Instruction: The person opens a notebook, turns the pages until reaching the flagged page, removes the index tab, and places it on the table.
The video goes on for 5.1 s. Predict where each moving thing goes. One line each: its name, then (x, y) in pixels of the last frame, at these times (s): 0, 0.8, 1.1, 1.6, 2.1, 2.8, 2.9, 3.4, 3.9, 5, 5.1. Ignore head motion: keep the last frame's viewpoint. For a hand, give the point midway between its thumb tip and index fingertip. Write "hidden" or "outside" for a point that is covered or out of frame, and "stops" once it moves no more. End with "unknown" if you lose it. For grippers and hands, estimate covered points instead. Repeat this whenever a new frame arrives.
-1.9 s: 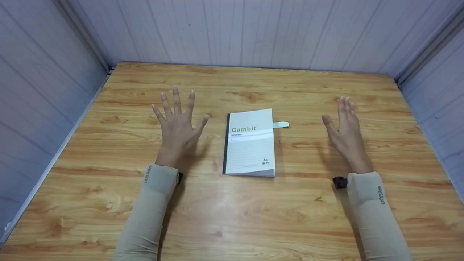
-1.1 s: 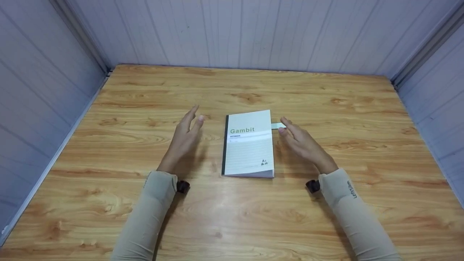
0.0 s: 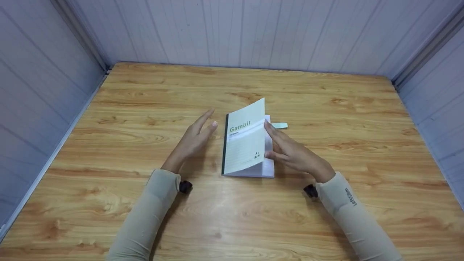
white Gambit notebook: (248, 141) (246, 143) (245, 143) (238, 142) (232, 141) (242, 140) stops
left hand: (213, 113) (237, 121) (230, 125) (212, 131) (203, 145) (214, 149) stops
right hand: (263, 136) (240, 148) (243, 146) (253, 156) (262, 157) (277, 152) stops

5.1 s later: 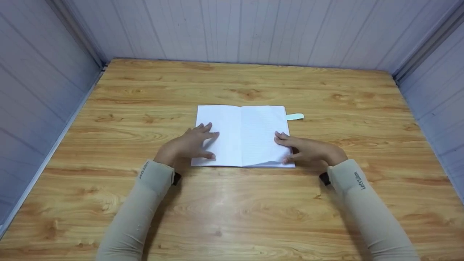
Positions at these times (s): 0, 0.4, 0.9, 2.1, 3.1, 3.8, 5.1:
left hand: (214, 144) (228, 140) (255, 146) (269, 154) (251, 124) (229, 124) (215, 146)

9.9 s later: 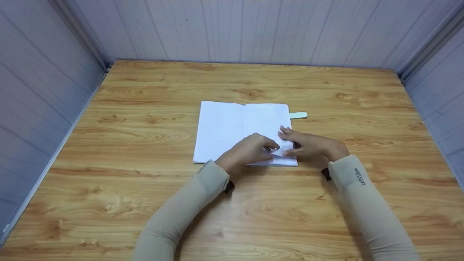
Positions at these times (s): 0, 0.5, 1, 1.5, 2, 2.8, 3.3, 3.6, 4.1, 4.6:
left hand: (274, 152) (272, 148) (272, 141) (266, 129) (250, 119) (232, 118) (225, 124) (221, 130) (216, 143) (214, 145)
right hand: (278, 142) (280, 137) (287, 127) (289, 122) (284, 126) (281, 132) (278, 134) (276, 137) (277, 143) (280, 144)

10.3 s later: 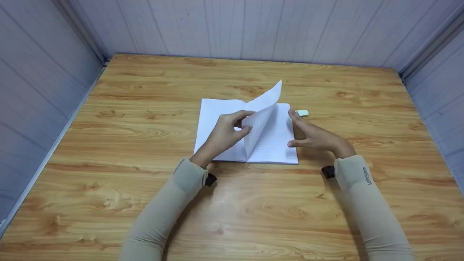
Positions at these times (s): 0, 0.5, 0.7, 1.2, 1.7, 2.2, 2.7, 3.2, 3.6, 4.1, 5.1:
left hand: (251, 119) (236, 115) (234, 116) (230, 124) (224, 135) (218, 141) (211, 144) (211, 144) unknown
right hand: (286, 126) (283, 130) (282, 131) (280, 134) (279, 136) (278, 139) (280, 141) unknown

